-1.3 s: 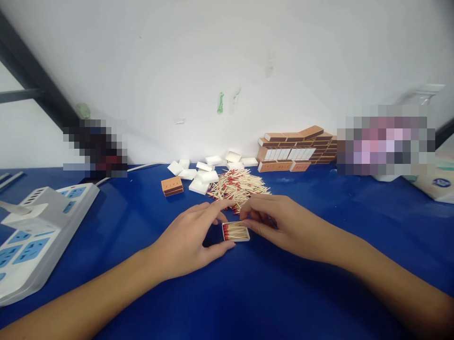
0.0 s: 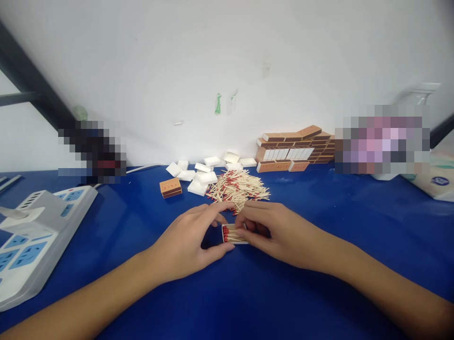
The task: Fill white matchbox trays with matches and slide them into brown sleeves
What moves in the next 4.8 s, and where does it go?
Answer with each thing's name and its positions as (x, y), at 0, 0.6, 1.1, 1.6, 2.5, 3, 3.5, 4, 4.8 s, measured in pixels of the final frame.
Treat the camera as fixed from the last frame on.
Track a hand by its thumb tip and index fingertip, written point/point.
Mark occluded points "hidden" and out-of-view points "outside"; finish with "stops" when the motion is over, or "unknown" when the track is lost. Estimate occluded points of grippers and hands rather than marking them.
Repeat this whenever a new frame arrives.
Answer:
white matchbox tray filled with matches: (235, 233) (236, 233) (232, 233) (232, 232) (221, 202) (223, 207) (222, 208) hidden hidden
brown matchbox sleeve: (309, 131) (309, 131) (309, 131) (306, 130) (241, 193) (242, 200) (238, 204) (225, 225) (226, 217)
left hand: (230, 245)/(236, 206) (230, 245)/(234, 205) (231, 247)/(227, 229) (230, 245)/(227, 228) (220, 215)/(214, 198) (221, 218)/(216, 199) (226, 224)/(219, 198) (237, 263)/(224, 212) (227, 230)/(224, 207)
right hand: (239, 232)/(242, 237) (244, 223)/(245, 230) (319, 122)/(323, 128) (311, 123)/(313, 127) (248, 184)/(258, 201) (248, 196)/(262, 209) (244, 200)/(253, 208) (232, 224)/(215, 220) (253, 194)/(248, 201)

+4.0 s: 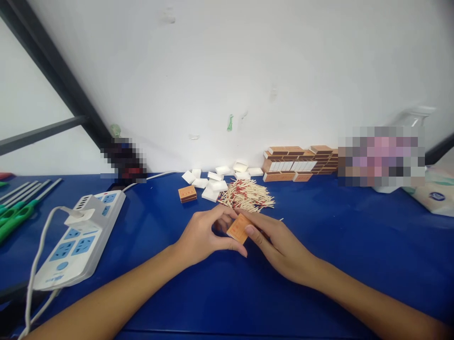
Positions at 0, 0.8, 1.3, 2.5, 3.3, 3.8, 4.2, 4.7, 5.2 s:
brown matchbox sleeve: (239, 229) (239, 222) (240, 233) (190, 189) (182, 188) (178, 172) (182, 169) stops
small stack of brown matchboxes: (188, 195) (188, 195) (188, 195) (190, 196) (182, 194) (177, 178) (179, 176) stops
left hand: (248, 258)/(237, 218) (240, 232)/(237, 213) (241, 247)/(239, 227) (190, 197)/(188, 186) (189, 201)/(187, 189) (184, 182)/(181, 172) (185, 178)/(181, 168) (185, 174)/(180, 164) (187, 177)/(182, 160)
right hand: (245, 228)/(230, 224) (262, 204)/(257, 209) (257, 211)/(257, 218) (259, 215)/(267, 225) (261, 215)/(262, 222) (263, 213)/(264, 222) (263, 213)/(263, 220) stops

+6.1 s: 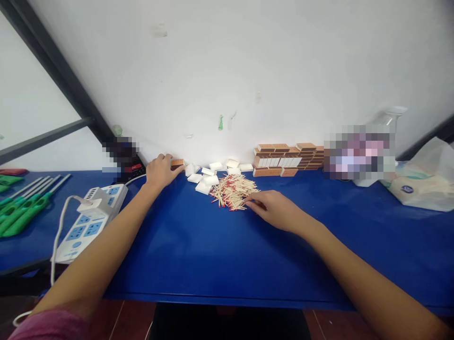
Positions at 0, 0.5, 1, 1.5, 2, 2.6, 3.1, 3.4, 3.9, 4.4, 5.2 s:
white matchbox tray: (210, 179) (210, 179) (210, 179) (210, 179) (210, 179) (209, 179) (236, 221) (233, 224) (234, 223) (234, 222) (233, 219)
red-tipped match: hidden hidden hidden hidden (260, 211) (260, 211) (243, 205) (234, 220) (229, 217) stops
left hand: (184, 166)/(173, 160) (187, 163)/(170, 156) (187, 166)/(170, 154) (188, 167)/(170, 156) (198, 188)/(197, 182) (206, 184)/(206, 184) (230, 228)/(233, 218) (227, 230)/(226, 220) (230, 231)/(233, 213) (229, 229)/(234, 209) (228, 227)/(230, 207)
right hand: (248, 203)/(247, 208) (248, 204)/(246, 209) (248, 204)/(246, 208) (249, 203)/(248, 209) (254, 191)/(254, 196) (260, 200)/(261, 200) (248, 206)/(251, 210) (240, 224)/(241, 228) (243, 208)/(242, 206) stops

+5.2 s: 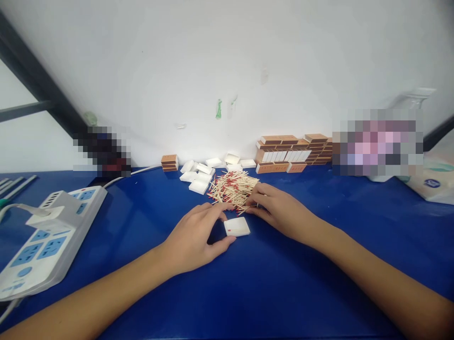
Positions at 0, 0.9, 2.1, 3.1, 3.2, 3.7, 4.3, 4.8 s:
white matchbox tray: (237, 227) (235, 223) (234, 226) (236, 227) (237, 228) (236, 230) (235, 231) (235, 236)
pinch of red-tipped matches: (246, 203) (251, 196) (235, 222) (233, 228) (233, 228) (234, 230) (234, 231) (235, 236)
left hand: (232, 238)/(234, 211) (230, 232)/(230, 205) (231, 235)/(232, 206) (233, 237)/(235, 211) (233, 238)/(236, 213) (234, 240)/(238, 212) (234, 240)/(241, 215) (238, 244)/(245, 218)
right hand: (248, 208)/(249, 210) (258, 196)/(259, 198) (241, 221)/(243, 224) (242, 222)/(244, 229) (241, 222)/(245, 229) (238, 227)/(241, 231) (238, 231)/(245, 236) (239, 238)/(244, 240)

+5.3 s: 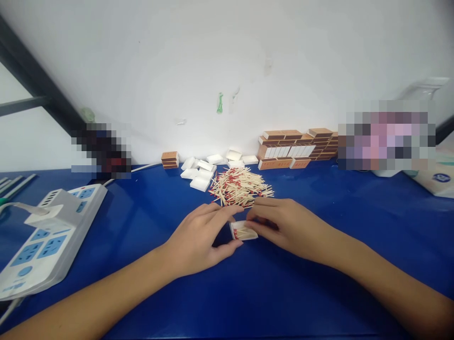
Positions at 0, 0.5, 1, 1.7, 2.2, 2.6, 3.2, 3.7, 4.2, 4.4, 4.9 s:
pinch of red-tipped matches: hidden hidden (254, 202) (255, 204) (240, 226) (241, 227) (241, 228) (241, 229) hidden hidden hidden
right hand: (250, 221)/(255, 228) (261, 202)/(261, 202) (259, 202)/(258, 205) (261, 201)/(264, 208) (246, 226)/(250, 231) (246, 226)/(250, 233) (246, 225)/(252, 233) (268, 195)/(268, 194) (263, 195)/(267, 197) (263, 194)/(269, 199) (262, 197)/(265, 200)

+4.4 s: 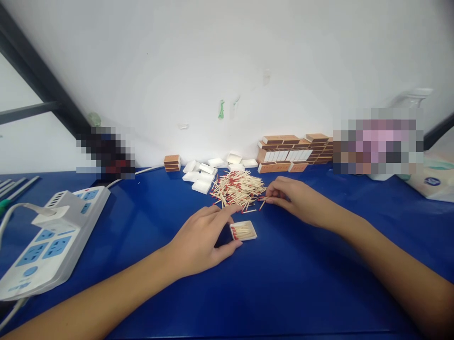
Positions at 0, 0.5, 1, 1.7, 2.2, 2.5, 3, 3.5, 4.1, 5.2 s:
pinch of red-tipped matches: (262, 198) (259, 199) (240, 228) (241, 228) (240, 230) (243, 229) hidden hidden hidden hidden
red-tipped match: hidden hidden (273, 197) (273, 197) (273, 197) (272, 198) (270, 200) (242, 227) (243, 229) hidden
right hand: (264, 197)/(269, 201) (262, 199)/(265, 202) (245, 228)/(246, 233) (246, 228)/(247, 233) (243, 229)/(242, 235) (267, 200)/(265, 200) (275, 196)/(279, 203) (255, 224)/(253, 231) (262, 205)/(259, 206) (252, 211)/(255, 210)

